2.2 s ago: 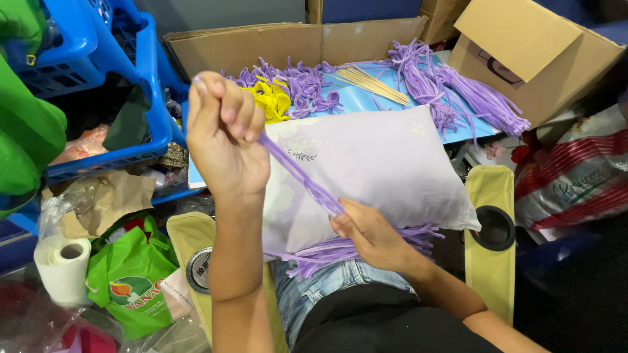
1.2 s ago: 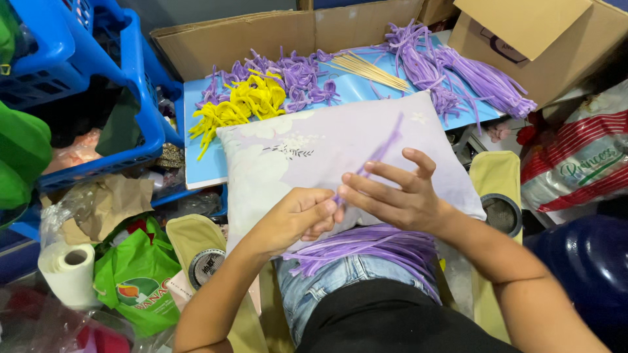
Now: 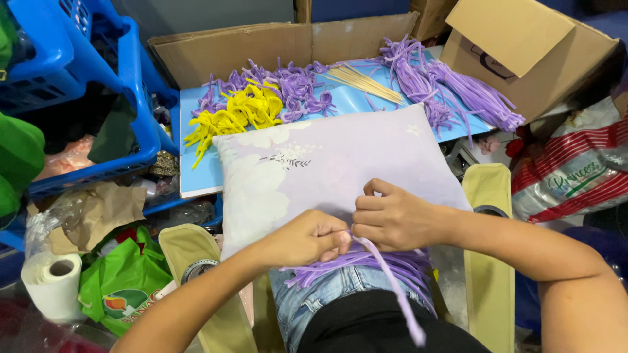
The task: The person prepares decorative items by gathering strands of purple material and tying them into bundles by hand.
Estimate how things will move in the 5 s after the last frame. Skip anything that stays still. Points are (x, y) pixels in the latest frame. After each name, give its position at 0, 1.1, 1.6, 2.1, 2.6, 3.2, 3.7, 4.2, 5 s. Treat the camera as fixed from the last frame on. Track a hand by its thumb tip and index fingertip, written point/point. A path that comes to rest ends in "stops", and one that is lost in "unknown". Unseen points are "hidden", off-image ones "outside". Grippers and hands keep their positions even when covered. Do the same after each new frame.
purple pipe cleaner bundle: (373, 253) (358, 236) (358, 252) (335, 215) (328, 179) (330, 189) (324, 211) (352, 187) (343, 196)
left hand: (346, 235)/(343, 251) (339, 241)/(337, 234) (348, 260)/(344, 276) (331, 224)/(328, 235) (318, 160)/(339, 166) (331, 182)/(344, 183) (323, 201)/(333, 206) (319, 203)/(342, 167) (351, 200)/(355, 221)
right hand: (360, 239)/(356, 231) (350, 233)/(358, 247) (355, 261)/(356, 253) (342, 220)/(348, 226) (342, 199)/(334, 212) (337, 213)/(321, 213) (328, 236)/(331, 254) (365, 213)/(364, 227) (351, 209)/(351, 220)

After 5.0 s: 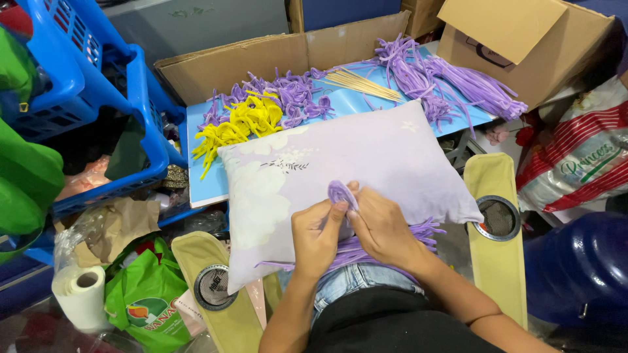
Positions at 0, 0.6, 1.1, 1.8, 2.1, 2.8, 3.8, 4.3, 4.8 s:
purple pipe cleaner bundle: (341, 196) (316, 216) (313, 212) (347, 202) (322, 192) (340, 219) (345, 207) (348, 250) (319, 204)
left hand: (348, 199)/(354, 219) (329, 206)/(327, 159) (319, 200)/(297, 159) (344, 209)/(343, 212) (316, 198)/(323, 215) (337, 222)/(338, 242) (332, 216)/(330, 208) (344, 255)/(340, 265) (314, 210)/(318, 231)
right hand: (351, 209)/(353, 220) (341, 221)/(335, 209) (345, 197)/(334, 188) (356, 196)/(367, 196) (401, 170)/(389, 149) (354, 195)/(349, 194) (348, 209)/(353, 219) (355, 241)/(362, 248) (323, 211)/(319, 198)

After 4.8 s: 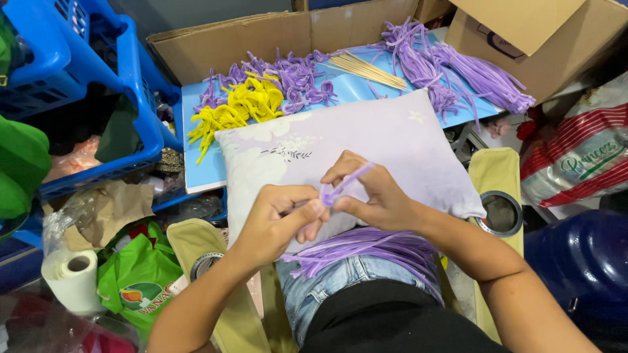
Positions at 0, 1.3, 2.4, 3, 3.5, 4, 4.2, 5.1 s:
purple pipe cleaner bundle: (328, 196) (361, 255) (332, 205) (332, 202) (345, 220) (341, 222) (341, 226) (337, 204)
left hand: (323, 202)/(326, 224) (356, 258)/(353, 271) (334, 188)/(342, 167) (338, 203)/(345, 201) (355, 225)/(356, 229) (352, 232)/(349, 246) (351, 236)/(351, 251) (345, 210)/(347, 219)
right hand: (332, 204)/(327, 189) (354, 264)/(360, 258) (360, 221)/(335, 220) (350, 220)/(360, 230) (353, 217)/(365, 224) (353, 228)/(359, 216) (355, 232)/(365, 224) (347, 200)/(344, 199)

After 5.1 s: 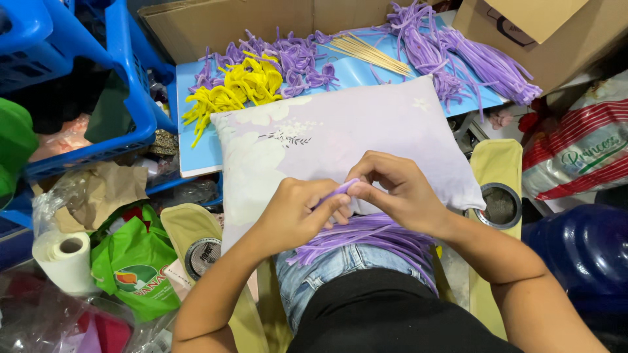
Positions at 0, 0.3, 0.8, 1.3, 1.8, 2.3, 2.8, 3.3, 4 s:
purple pipe cleaner bundle: (339, 191) (347, 191) (353, 185) (365, 189) (368, 208) (361, 222) (358, 220) (354, 218) (346, 191)
left hand: (348, 198)/(349, 207) (361, 199)/(354, 211) (350, 196)/(346, 211) (351, 202)/(349, 221) (360, 225)/(353, 248) (357, 235)/(355, 261) (345, 240)/(368, 239) (344, 231)/(350, 238) (352, 205)/(345, 209)
right hand: (350, 187)/(347, 186) (357, 180)/(354, 186) (372, 170)/(372, 179) (379, 177)/(373, 172) (376, 182)/(367, 186) (363, 195)/(353, 201) (361, 194)/(348, 201) (353, 231)/(340, 189) (348, 203)/(346, 198)

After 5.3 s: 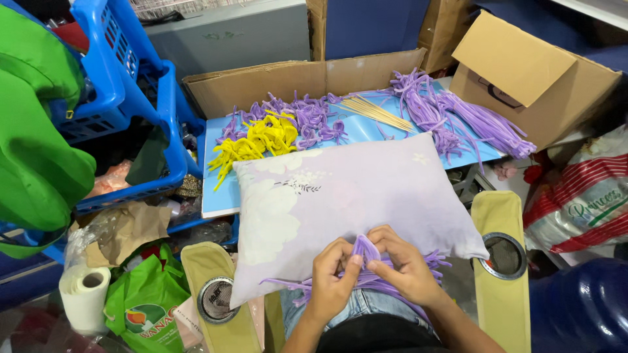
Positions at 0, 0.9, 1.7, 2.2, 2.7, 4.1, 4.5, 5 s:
purple pipe cleaner bundle: (365, 252) (349, 248) (357, 252) (360, 249) (365, 248) (371, 247) (365, 244) (353, 242)
left hand: (359, 253)/(358, 265) (359, 252)/(353, 260) (363, 258)/(361, 264) (365, 258)/(366, 254) (361, 259)/(364, 258) (365, 257)/(363, 258) (357, 249)/(356, 252) (349, 240)/(358, 249)
right hand: (366, 261)/(364, 260) (363, 254)/(364, 256) (368, 263)/(371, 263) (369, 258)/(371, 258) (375, 255)/(373, 262) (366, 264)/(379, 264) (358, 262)/(362, 255) (366, 247)/(359, 251)

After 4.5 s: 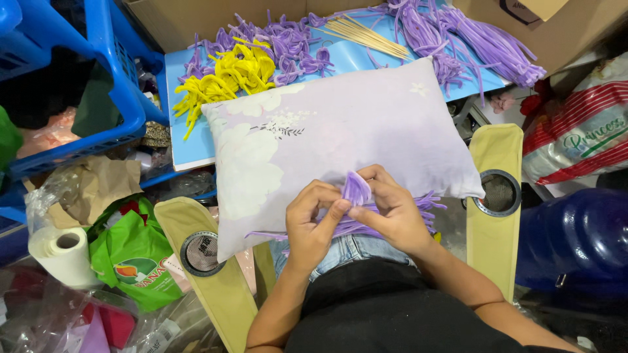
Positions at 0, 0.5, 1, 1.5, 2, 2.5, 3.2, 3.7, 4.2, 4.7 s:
purple pipe cleaner bundle: (356, 190) (342, 188) (333, 228) (325, 231) (329, 208) (351, 175) (345, 187) (381, 169) hidden hidden
left hand: (347, 196)/(346, 200) (337, 187)/(348, 196) (308, 199)/(318, 231) (294, 201)/(313, 233) (301, 170)/(320, 207) (312, 182)/(315, 177) (341, 199)/(343, 203) (319, 186)/(320, 170) (317, 183)/(308, 154) (319, 185)/(309, 155)
right hand: (348, 210)/(352, 203) (357, 193)/(349, 198) (350, 216)/(350, 228) (346, 228)/(334, 235) (343, 209)/(340, 210) (364, 189)/(365, 182) (348, 201)/(350, 198) (368, 177)/(370, 175) (328, 60)/(335, 51) (339, 124)/(337, 119)

